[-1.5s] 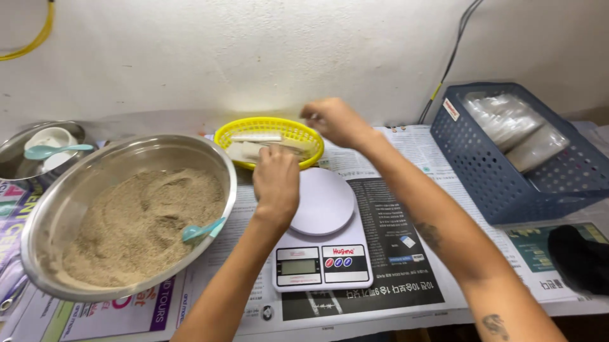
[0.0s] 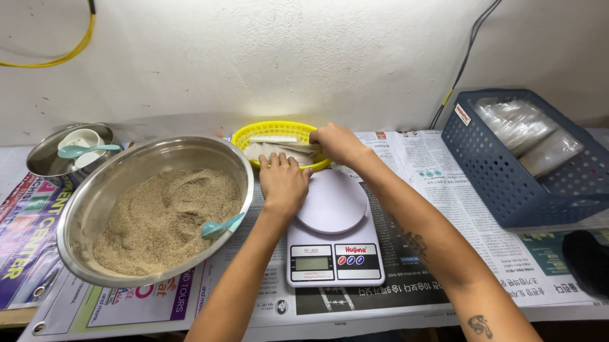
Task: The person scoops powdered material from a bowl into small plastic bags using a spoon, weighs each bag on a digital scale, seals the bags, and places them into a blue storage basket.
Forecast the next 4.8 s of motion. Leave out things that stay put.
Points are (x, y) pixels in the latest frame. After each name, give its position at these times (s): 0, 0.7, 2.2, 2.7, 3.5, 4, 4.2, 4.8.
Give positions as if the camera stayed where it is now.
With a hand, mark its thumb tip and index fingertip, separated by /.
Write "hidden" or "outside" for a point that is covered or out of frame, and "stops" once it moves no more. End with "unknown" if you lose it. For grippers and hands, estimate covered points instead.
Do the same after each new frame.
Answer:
teal measuring spoon: (223, 227) (223, 227) (223, 227) (223, 227) (223, 227) (224, 220) (219, 177) (238, 170)
small clear plastic bag: hidden (315, 141) (321, 154) (326, 152) (288, 157) (152, 188) (142, 187) (145, 190)
left hand: (312, 167)/(289, 164) (306, 160)/(285, 142) (319, 155)/(312, 149) (339, 182)/(325, 134) (301, 178)/(264, 154) (166, 202)/(139, 190) (157, 197)/(130, 191) (162, 199)/(133, 193)
right hand: (320, 148)/(311, 146) (325, 135)/(317, 121) (324, 157)/(332, 149) (334, 143)/(325, 151) (310, 142)/(312, 134) (213, 219)/(226, 214) (211, 171)/(203, 171) (232, 158)/(228, 159)

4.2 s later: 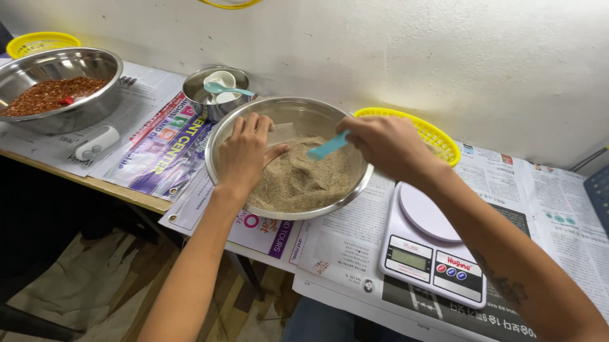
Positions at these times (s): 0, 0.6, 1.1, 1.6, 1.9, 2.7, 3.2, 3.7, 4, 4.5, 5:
teal measuring spoon: (330, 146) (341, 146) (353, 136) (348, 137) (347, 135) (293, 143) (331, 178) (341, 193) stops
small clear plastic bag: (281, 132) (282, 135) (280, 140) (281, 143) (281, 143) (280, 146) (269, 137) (390, 146) (480, 143) (463, 163) (458, 183)
left hand: (289, 145)/(269, 132) (294, 148)/(271, 135) (292, 153)/(269, 140) (290, 155)/(269, 141) (293, 157)/(270, 142) (298, 159)/(280, 142) (270, 117)/(291, 124) (407, 118)/(413, 100) (471, 150)/(473, 143) (458, 172)/(457, 165) (453, 194)/(450, 176)
right hand: (349, 137)/(340, 134) (355, 132)/(348, 132) (385, 136)/(376, 130) (378, 137)/(371, 132) (378, 135)/(369, 131) (320, 134)/(306, 136) (355, 174)/(346, 176) (384, 161)/(389, 143) (468, 157)/(482, 147) (471, 171)/(480, 166) (470, 176)/(472, 173)

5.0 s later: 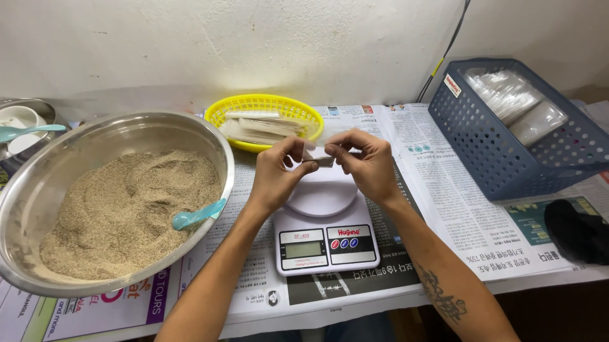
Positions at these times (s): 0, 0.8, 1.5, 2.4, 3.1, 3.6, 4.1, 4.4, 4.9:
small clear plastic bag: (320, 155) (314, 160) (315, 157) (317, 157) (316, 162) (314, 157) (323, 142) (321, 151) (318, 162)
left hand: (321, 166)/(313, 149) (315, 159)/(305, 139) (315, 173)/(313, 162) (320, 159)/(307, 138) (315, 172)/(310, 152) (323, 171)/(317, 154) (323, 171)/(311, 145) (318, 169)/(307, 140) (316, 168)/(311, 157)
right hand: (325, 145)/(327, 141) (316, 164)/(316, 157) (319, 167)/(320, 146) (324, 154)/(324, 148) (321, 169)/(322, 158) (317, 171)/(319, 157) (329, 147)/(328, 141) (324, 155)/(321, 154) (322, 165)/(321, 156)

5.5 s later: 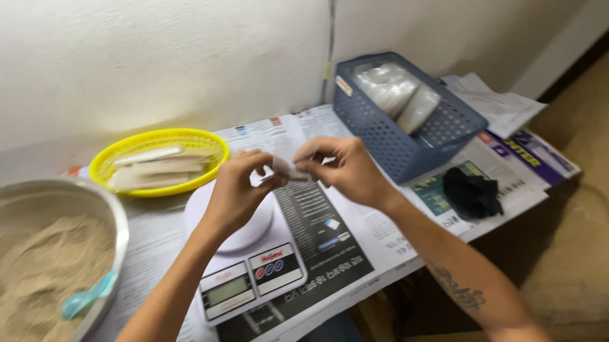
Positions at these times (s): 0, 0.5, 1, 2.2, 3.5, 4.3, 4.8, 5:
small clear plastic bag: (293, 169) (422, 112) (417, 116) hidden hidden hidden hidden hidden
small clear plastic bag: hidden hidden hidden hidden (192, 191) (199, 214) outside outside
left hand: (289, 180)/(281, 170) (395, 105)/(393, 108) (400, 143)/(391, 132) (367, 108)/(372, 105) (209, 209)/(163, 176) (176, 248)/(175, 245) outside outside
right hand: (296, 164)/(293, 157) (432, 97)/(431, 96) (429, 98)/(429, 95) (404, 92)/(404, 91) (206, 182)/(201, 158) (209, 165)/(211, 163) (106, 321)/(98, 306) (71, 288)/(80, 288)

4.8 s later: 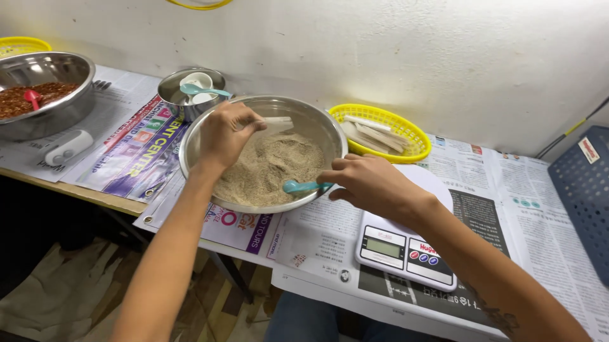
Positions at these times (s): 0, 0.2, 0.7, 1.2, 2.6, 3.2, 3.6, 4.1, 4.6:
teal measuring spoon: (306, 187) (305, 179) (327, 137) (322, 151) (333, 140) (321, 140) (288, 124) (325, 122) (316, 171)
small clear plastic bag: (274, 124) (277, 131) (273, 128) (272, 134) (270, 139) (271, 141) (258, 144) (250, 129) (279, 130)
left hand: (268, 124)/(262, 125) (269, 128)/(264, 132) (263, 124)/(266, 126) (265, 131)/(259, 132) (261, 129)/(261, 130) (262, 131)/(263, 134) (277, 165)/(270, 132) (260, 132)/(259, 130) (298, 130)/(297, 124)
right hand: (328, 199)/(329, 187) (324, 168)/(326, 171) (342, 125)/(338, 122) (346, 135)/(339, 135) (363, 138)/(362, 135) (349, 133)/(348, 128) (311, 114)/(301, 109) (352, 112)/(342, 107) (319, 156)/(331, 143)

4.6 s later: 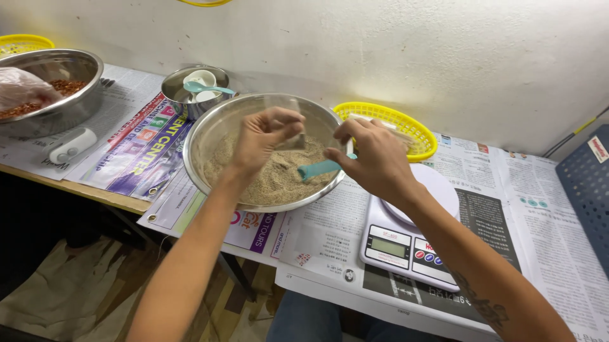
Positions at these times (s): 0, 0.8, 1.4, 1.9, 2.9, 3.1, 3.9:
small clear plastic bag: (285, 124) (436, 145) (457, 171) (444, 172) (441, 176) (443, 180) (451, 182)
left hand: (305, 125)/(304, 119) (442, 163)/(426, 155) (450, 171)/(444, 167) (443, 184)/(440, 171) (445, 179)/(435, 183) (443, 182)/(429, 184) (427, 161)/(433, 163)
right hand: (326, 152)/(338, 138) (450, 143)/(448, 146) (463, 173)/(467, 165) (452, 177)/(456, 177) (449, 176)/(447, 180) (451, 174)/(451, 172) (460, 177)/(459, 173)

